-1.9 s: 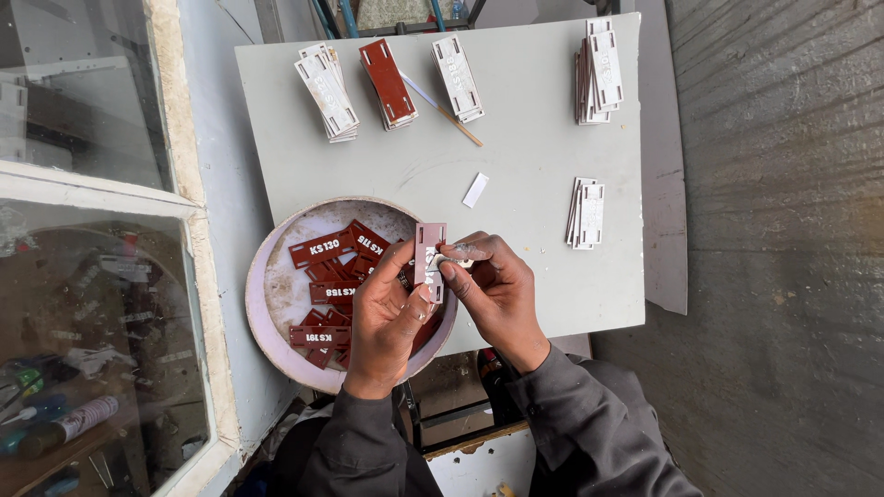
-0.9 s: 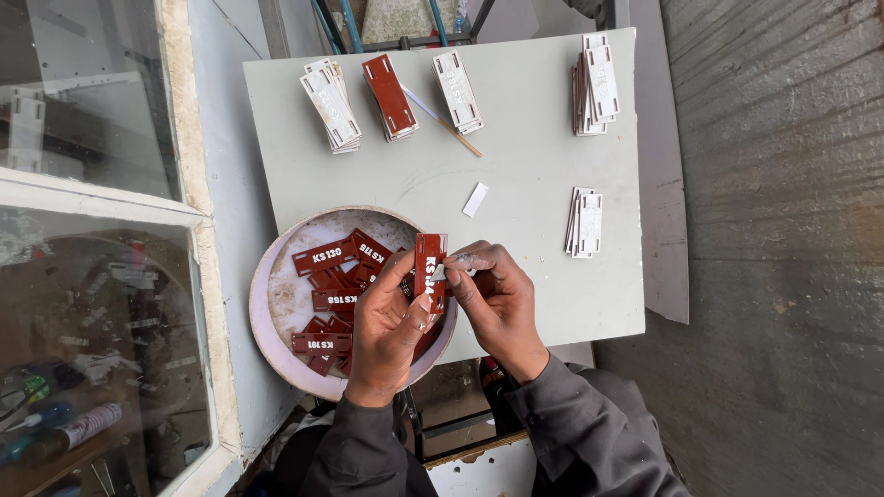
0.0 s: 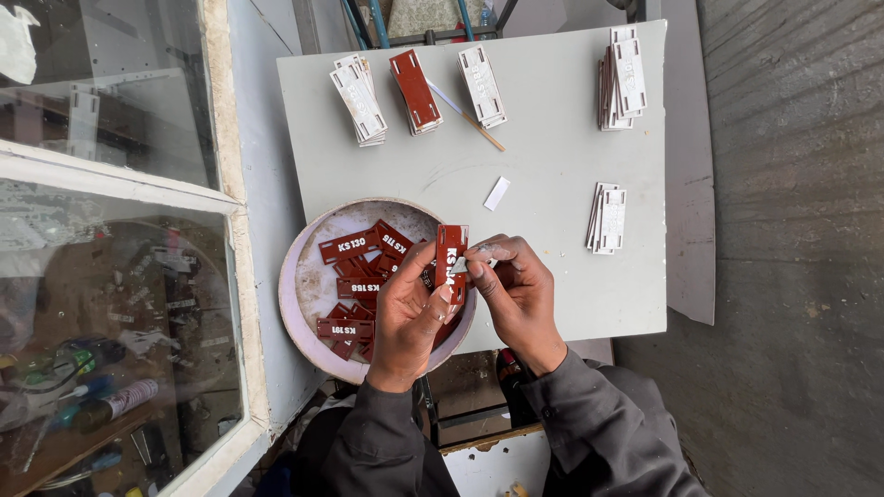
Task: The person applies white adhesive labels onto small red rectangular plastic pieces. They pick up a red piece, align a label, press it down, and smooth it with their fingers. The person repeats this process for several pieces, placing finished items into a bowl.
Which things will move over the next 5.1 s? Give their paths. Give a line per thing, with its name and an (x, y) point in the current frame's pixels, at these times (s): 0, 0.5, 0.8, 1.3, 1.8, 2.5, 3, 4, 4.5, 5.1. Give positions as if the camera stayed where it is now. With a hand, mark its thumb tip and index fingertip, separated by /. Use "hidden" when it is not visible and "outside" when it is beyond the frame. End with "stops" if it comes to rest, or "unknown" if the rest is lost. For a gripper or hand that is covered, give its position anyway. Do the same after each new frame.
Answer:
small metal utility blade: (475, 262) (475, 259) (475, 262) (477, 261) (478, 260) (479, 257) (477, 259) (505, 245) (478, 260) (478, 265)
left hand: (450, 285)/(451, 237) (448, 287)/(449, 243) (449, 286)/(448, 241) (447, 290)/(445, 241) (450, 283)/(449, 234) (451, 282)/(449, 233) (450, 283)/(448, 232) (440, 267)/(448, 259) (448, 277)/(442, 261) (454, 279)/(448, 261)
right hand: (475, 265)/(474, 256) (476, 262)/(474, 254) (475, 266)/(473, 257) (478, 263)/(476, 255) (478, 263)/(478, 253) (480, 261)/(478, 249) (477, 264)/(477, 252) (505, 243)/(507, 235) (476, 264)/(482, 253) (473, 266)/(483, 256)

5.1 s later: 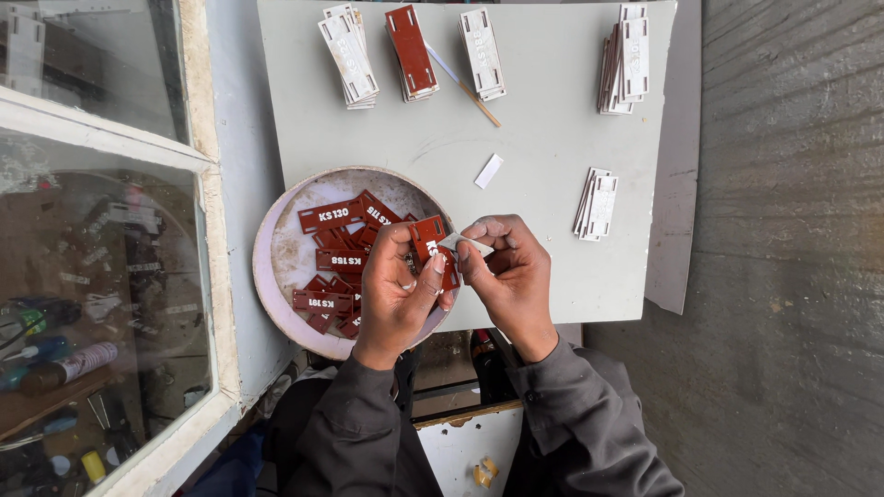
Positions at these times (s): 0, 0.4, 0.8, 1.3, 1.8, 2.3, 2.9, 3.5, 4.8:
red plastic tag marked KS 134: (435, 254) (436, 253) (435, 253) (435, 255) (434, 254) (435, 255) (438, 251) (430, 243) (417, 256)
left hand: (442, 257)/(436, 238) (441, 256)/(435, 237) (444, 255)/(438, 237) (444, 257)/(440, 239) (443, 257)/(439, 239) (444, 259)/(438, 238) (424, 250)/(434, 233) (412, 252)/(420, 230) (432, 270)/(416, 237)

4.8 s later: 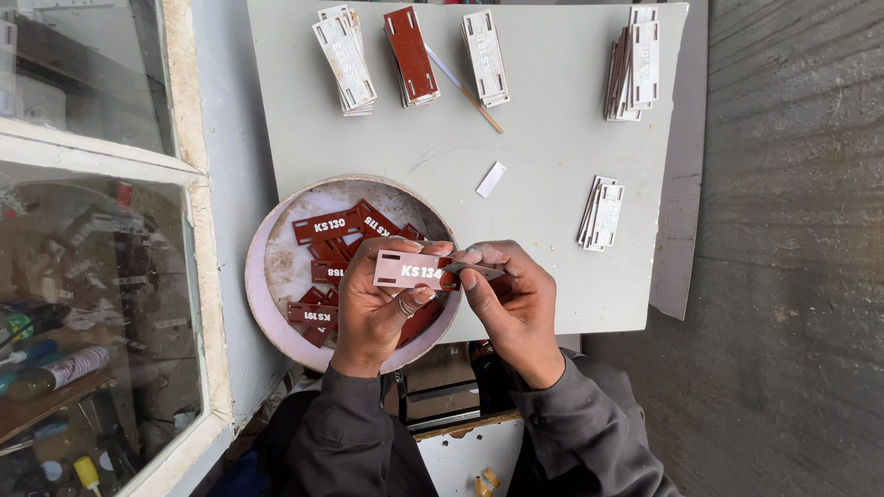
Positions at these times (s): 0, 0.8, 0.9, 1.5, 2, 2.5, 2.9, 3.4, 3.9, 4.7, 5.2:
red plastic tag marked KS 134: (417, 272) (420, 272) (420, 272) (423, 273) (423, 274) (424, 277) (418, 268) (421, 256) (423, 256) (444, 260) (463, 268)
small metal utility blade: (472, 269) (476, 266) (476, 267) (478, 265) (479, 265) (486, 265) (490, 280) (488, 258) (498, 265) (508, 262) (505, 265)
left hand: (433, 286)/(416, 251) (434, 282)/(416, 253) (433, 281)/(415, 254) (438, 285)/(421, 254) (443, 286)/(424, 258) (439, 290)/(417, 259) (441, 283)/(408, 247) (433, 267)/(416, 242) (433, 262)/(409, 254) (451, 262)/(460, 251) (463, 271)/(482, 252)
right hand: (467, 274)/(466, 263) (467, 270)/(466, 264) (466, 270)/(465, 265) (469, 268)/(468, 264) (470, 268)/(469, 265) (475, 268)/(471, 264) (493, 293)/(479, 273) (478, 269)/(488, 243) (482, 283)/(504, 258) (503, 263)/(510, 249) (502, 266)/(506, 259)

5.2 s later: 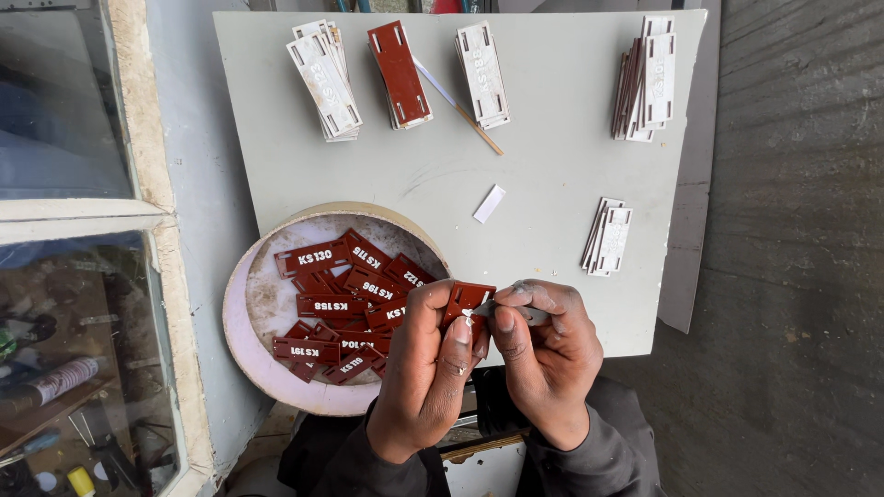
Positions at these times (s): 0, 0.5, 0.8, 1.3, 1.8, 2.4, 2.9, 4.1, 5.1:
red plastic tag marked KS 134: (463, 319) (472, 325) (476, 360) (484, 407) (485, 450) (485, 419) (484, 426) outside outside
small metal utility blade: (508, 313) (512, 318) (508, 352) (513, 410) (532, 486) (531, 450) (524, 454) outside outside
left hand: (463, 325)/(483, 299) (473, 331)/(484, 303) (477, 373)/(485, 344) (472, 406)/(496, 376) (474, 448)/(495, 413) (475, 411)/(491, 386) (471, 421)/(482, 405) outside/(503, 459) outside
right hand: (505, 316)/(509, 304) (508, 319)/(511, 305) (498, 355)/(510, 339) (497, 419)/(501, 424) (509, 491)/outside (515, 455)/(511, 457) (512, 453)/(514, 455) outside outside

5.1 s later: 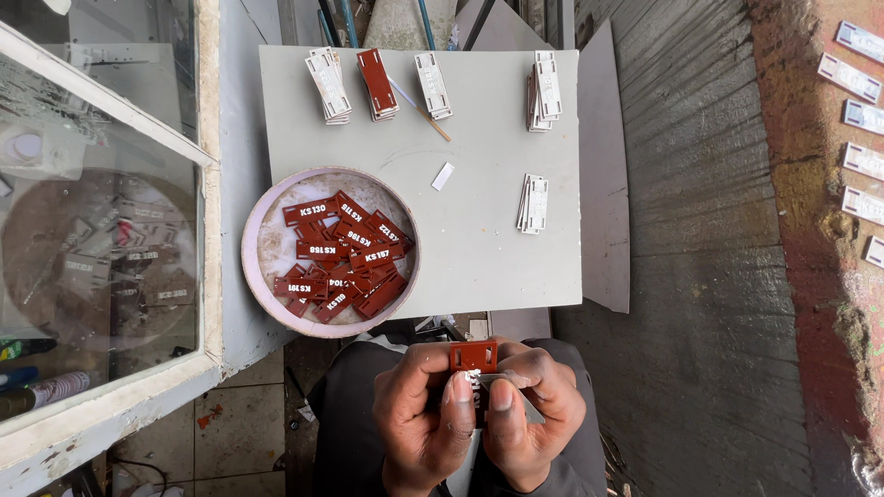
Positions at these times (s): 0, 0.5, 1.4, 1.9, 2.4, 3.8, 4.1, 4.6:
red plastic tag marked KS 134: (474, 378) (475, 388) (473, 388) (468, 387) (473, 393) (457, 382) (455, 384) (454, 389)
left hand: (463, 384)/(474, 358) (467, 393)/(478, 369) (462, 396)/(477, 368) (458, 395)/(473, 367) (457, 397)/(471, 371) (445, 394)/(462, 363) stops
right hand: (500, 390)/(501, 402) (504, 398)/(501, 409) (500, 400)/(498, 411) (493, 398)/(489, 405) (501, 403)/(492, 412) (481, 392)/(478, 398) (481, 391)/(479, 399) (491, 386)/(484, 396)

